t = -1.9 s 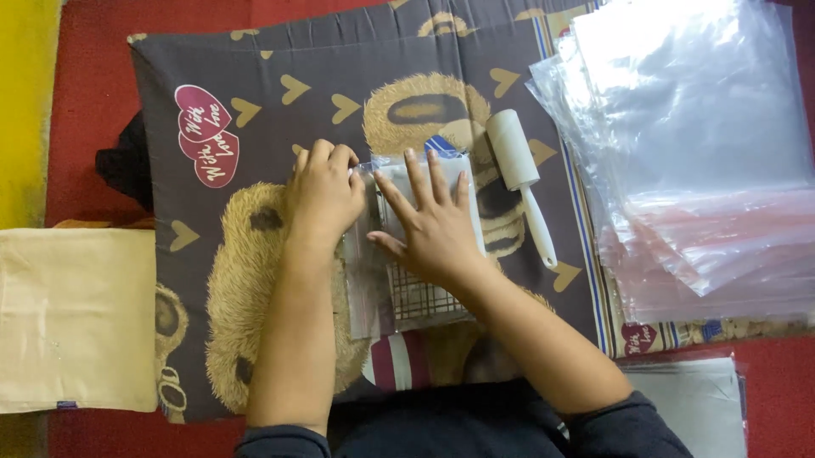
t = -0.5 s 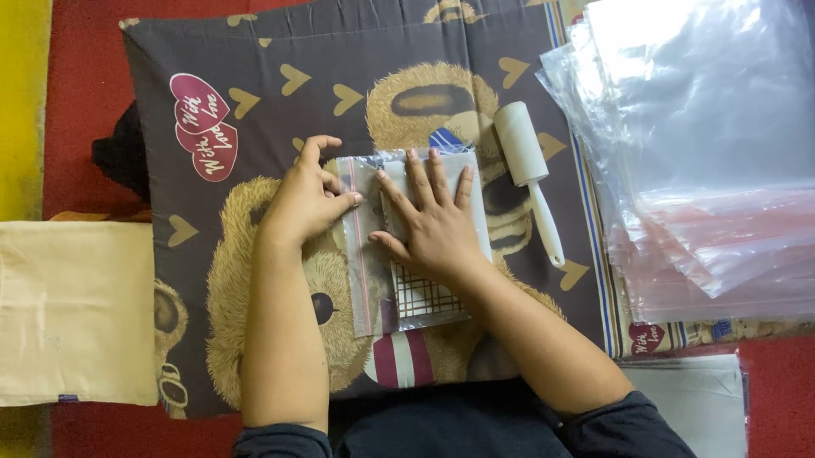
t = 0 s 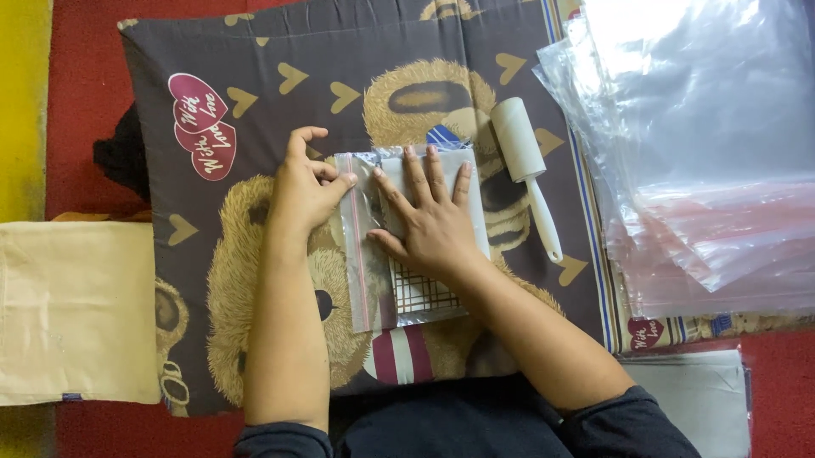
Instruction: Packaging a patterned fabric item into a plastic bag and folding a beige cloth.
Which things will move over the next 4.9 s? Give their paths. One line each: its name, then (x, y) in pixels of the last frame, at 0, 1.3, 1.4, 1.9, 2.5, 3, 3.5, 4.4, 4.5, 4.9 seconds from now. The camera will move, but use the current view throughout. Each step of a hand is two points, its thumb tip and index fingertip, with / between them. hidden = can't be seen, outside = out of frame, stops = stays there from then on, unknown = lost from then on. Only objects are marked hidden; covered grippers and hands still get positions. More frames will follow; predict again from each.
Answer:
patterned fabric in clear zip bag: (415, 238) (415, 238) (416, 237) (415, 239) (415, 239) (416, 238) (406, 248) (403, 255) stops
left hand: (351, 179)/(326, 137) (345, 159)/(321, 124) (346, 159)/(320, 122) (356, 205)/(337, 142) (354, 233)/(324, 159) (354, 216)/(346, 201) (330, 227)/(313, 188) (416, 253)/(397, 197) (415, 253)/(396, 198) (403, 254)/(385, 197)
right hand: (370, 234)/(377, 170) (370, 234)/(377, 170) (370, 234)/(376, 170) (370, 233)/(376, 171) (370, 232)/(376, 170) (379, 231)/(382, 197) (467, 242)/(450, 215) (437, 237)/(446, 184) (438, 237)/(445, 185) (443, 241)/(449, 188)

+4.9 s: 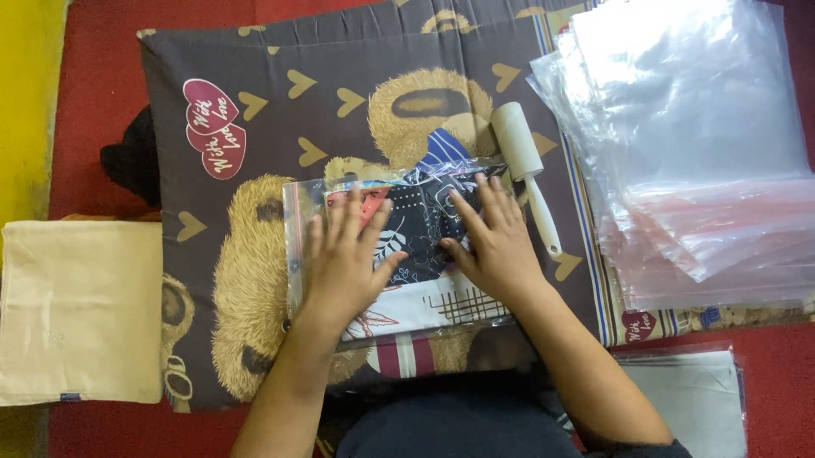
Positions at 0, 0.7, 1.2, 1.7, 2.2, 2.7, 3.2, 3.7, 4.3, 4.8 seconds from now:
patterned fabric in clear zip bag: (407, 256) (412, 261) (412, 283) (416, 209) (400, 177) (392, 198) (394, 195) (443, 287) stops
left hand: (404, 253)/(387, 198) (298, 271)/(292, 271) (274, 293)/(274, 293) (312, 350)/(316, 332) (366, 289)/(369, 290) (391, 280)/(392, 272) (398, 278)/(401, 284) (262, 416)/(270, 390) (167, 319)/(129, 305) (177, 315)/(138, 296)
right hand: (442, 240)/(449, 189) (526, 244)/(534, 219) (535, 243)/(550, 237) (585, 115)/(603, 103) (452, 57)/(446, 57) (420, 123)/(415, 120) (420, 117)/(419, 110) (332, 190)/(332, 181) (180, 299)/(146, 275) (189, 304)/(164, 269)

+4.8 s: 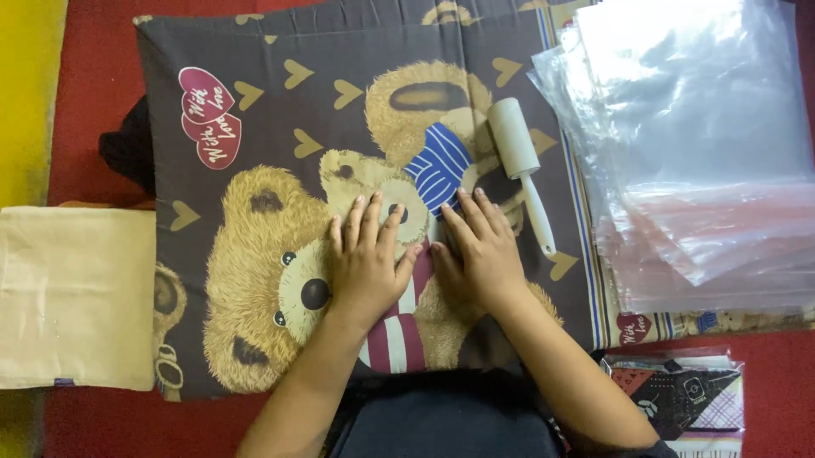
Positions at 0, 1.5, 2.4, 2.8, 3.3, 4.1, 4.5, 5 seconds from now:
beige cloth: (76, 298) (281, 143) (278, 150) (263, 143) (388, 234) (774, 302) (644, 269) (633, 270)
left hand: (420, 247)/(400, 208) (314, 236)/(305, 206) (276, 254)/(275, 239) (216, 224)/(210, 217) (254, 288)/(246, 275) (743, 267)/(783, 256) (558, 307)/(583, 311) (550, 326)/(571, 329)
right hand: (434, 246)/(443, 205) (337, 202)/(332, 191) (369, 153)/(368, 161) (351, 121)/(348, 114) (525, 214)/(505, 191) outside (740, 426)/(745, 418) (761, 430)/(759, 413)

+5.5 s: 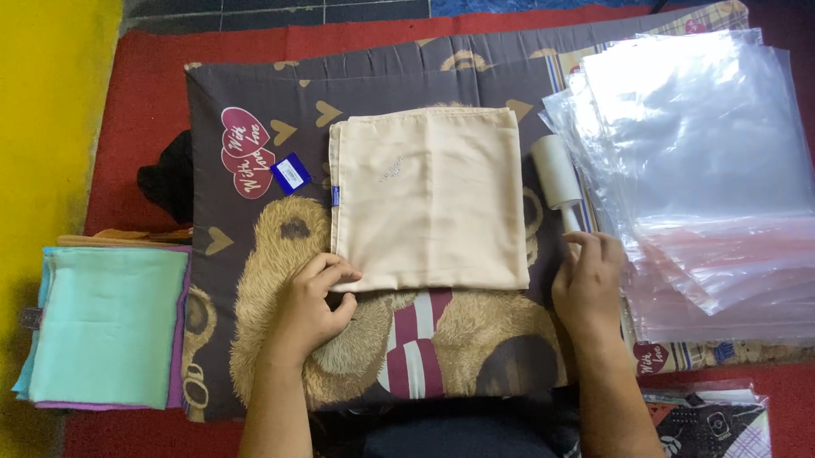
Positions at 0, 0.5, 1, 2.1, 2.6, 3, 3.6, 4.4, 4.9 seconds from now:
white lint roller: (564, 200) (578, 204) (573, 207) (560, 204) (562, 205) (568, 176) stops
left hand: (348, 300)/(357, 284) (352, 303)/(359, 281) (342, 293)/(356, 286) (346, 300)/(356, 290) (359, 294)/(354, 282) (392, 243)/(391, 213) (375, 171)/(369, 152) (374, 174)/(367, 160) (374, 177)/(366, 162)
right hand: (571, 257)/(568, 240) (557, 265)/(571, 245) (501, 289)/(491, 281) (554, 255)/(563, 241) (547, 248)/(560, 241) (476, 209)/(480, 193) (493, 142)/(507, 130) (503, 131)/(504, 122) (486, 165)/(482, 134)

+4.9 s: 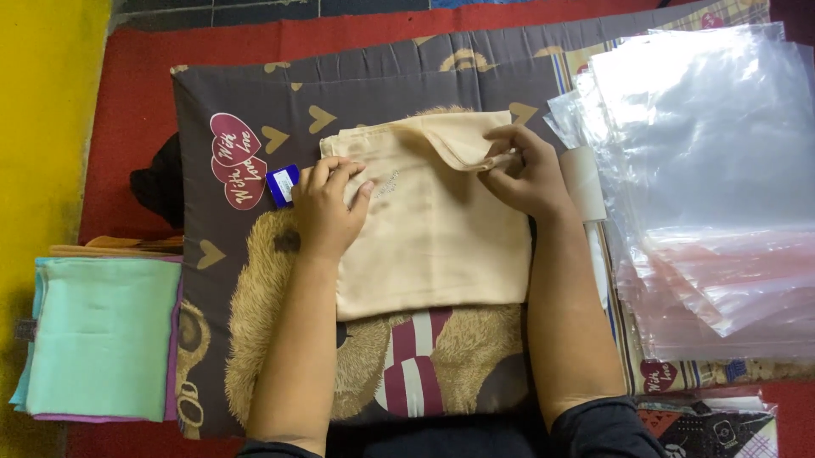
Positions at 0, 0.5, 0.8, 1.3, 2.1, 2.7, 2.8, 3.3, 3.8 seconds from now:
beige cloth: (430, 214) (431, 213) (430, 211) (428, 216) (433, 236) stops
left hand: (372, 186)/(363, 170) (379, 187)/(366, 129) (355, 181)/(370, 176) (337, 241)/(352, 229) (378, 367)/(376, 336) (360, 265)/(357, 252) (356, 270)/(356, 258) (368, 261)/(369, 248) (366, 244)/(359, 233)
right hand: (490, 173)/(485, 141) (506, 174)/(503, 181) (513, 169)/(509, 166) (536, 220)/(522, 218) (530, 349)/(523, 347) (516, 255)/(513, 242) (519, 260)/(518, 246) (516, 248)/(516, 237) (505, 232)/(501, 218)

